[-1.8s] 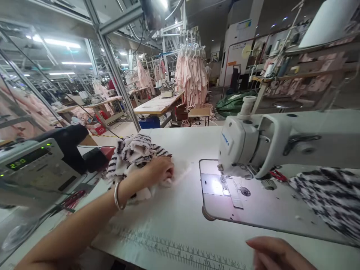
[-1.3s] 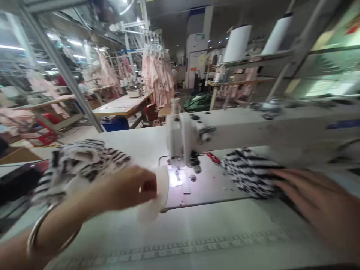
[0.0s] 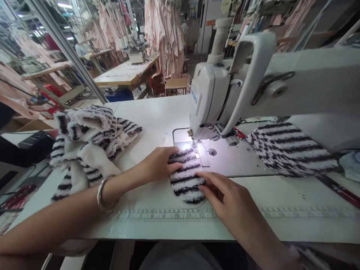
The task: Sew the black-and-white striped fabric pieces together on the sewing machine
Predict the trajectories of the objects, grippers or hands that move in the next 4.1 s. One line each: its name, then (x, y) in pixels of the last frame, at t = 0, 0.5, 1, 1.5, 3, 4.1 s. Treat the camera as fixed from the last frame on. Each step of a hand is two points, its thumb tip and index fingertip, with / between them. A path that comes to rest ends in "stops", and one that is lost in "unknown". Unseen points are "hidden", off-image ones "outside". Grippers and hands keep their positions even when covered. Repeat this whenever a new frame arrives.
black-and-white striped fleece piece: (186, 176) (184, 181) (176, 185) (179, 184) (188, 173) (189, 172)
left hand: (183, 165)/(178, 163) (185, 166)/(180, 162) (186, 155)/(180, 159) (185, 156)/(182, 150) (189, 176)/(194, 179) (191, 180)/(196, 180)
right hand: (204, 184)/(196, 173) (202, 189)/(193, 176) (204, 195)/(192, 176) (207, 185)/(200, 167) (215, 208)/(198, 187) (219, 210)/(200, 189)

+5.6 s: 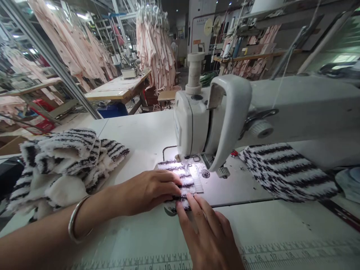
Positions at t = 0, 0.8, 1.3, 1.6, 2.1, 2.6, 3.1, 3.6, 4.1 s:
black-and-white striped fleece piece: (179, 182) (176, 174) (178, 176) (179, 181) (178, 184) (179, 182) (175, 169) (170, 154) (167, 152)
left hand: (174, 196)/(184, 197) (172, 181)/(176, 183) (171, 181)/(180, 182) (177, 186)/(181, 178) (175, 194)/(182, 188) (181, 200)/(188, 198) (180, 194)/(189, 191) (175, 175)/(177, 172) (172, 173)/(174, 174)
right hand: (192, 224)/(179, 205) (218, 191)/(191, 183) (207, 209)/(182, 187) (213, 193)/(187, 184) (214, 188)/(189, 179) (231, 229)/(197, 198) (216, 213)/(192, 190) (218, 210)/(189, 184) (219, 219)/(194, 197)

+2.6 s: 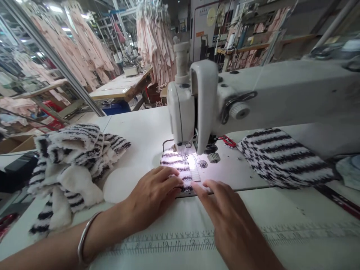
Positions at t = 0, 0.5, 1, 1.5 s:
black-and-white striped fleece piece: (177, 170) (173, 159) (169, 146) (166, 144)
left hand: (179, 186)/(185, 185) (177, 181)/(186, 179) (174, 165)/(176, 162) (172, 164)/(174, 165)
right hand: (225, 212)/(193, 185) (212, 199)/(190, 179) (214, 196)/(187, 173) (215, 204)/(192, 185)

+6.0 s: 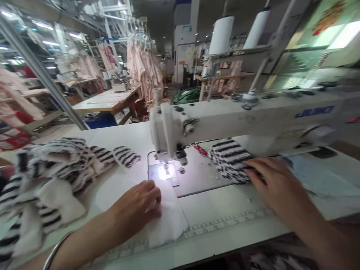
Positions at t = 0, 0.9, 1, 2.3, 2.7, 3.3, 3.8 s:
white lining piece: (166, 220) (153, 237) (154, 235) (156, 216) (159, 205) (166, 199) (172, 194)
black-and-white striped fleece piece: (233, 158) (180, 217) (172, 223) (183, 211) (172, 209) (155, 207) (155, 210)
left hand: (158, 206)/(160, 204) (183, 206)/(186, 198) (172, 200)/(177, 195) (153, 198)/(155, 204) (152, 220)/(160, 215) (150, 191)/(153, 190) (156, 192)/(155, 191)
right hand: (248, 169)/(243, 167) (211, 227)/(203, 200) (196, 216)/(191, 189) (200, 211)/(193, 200) unknown

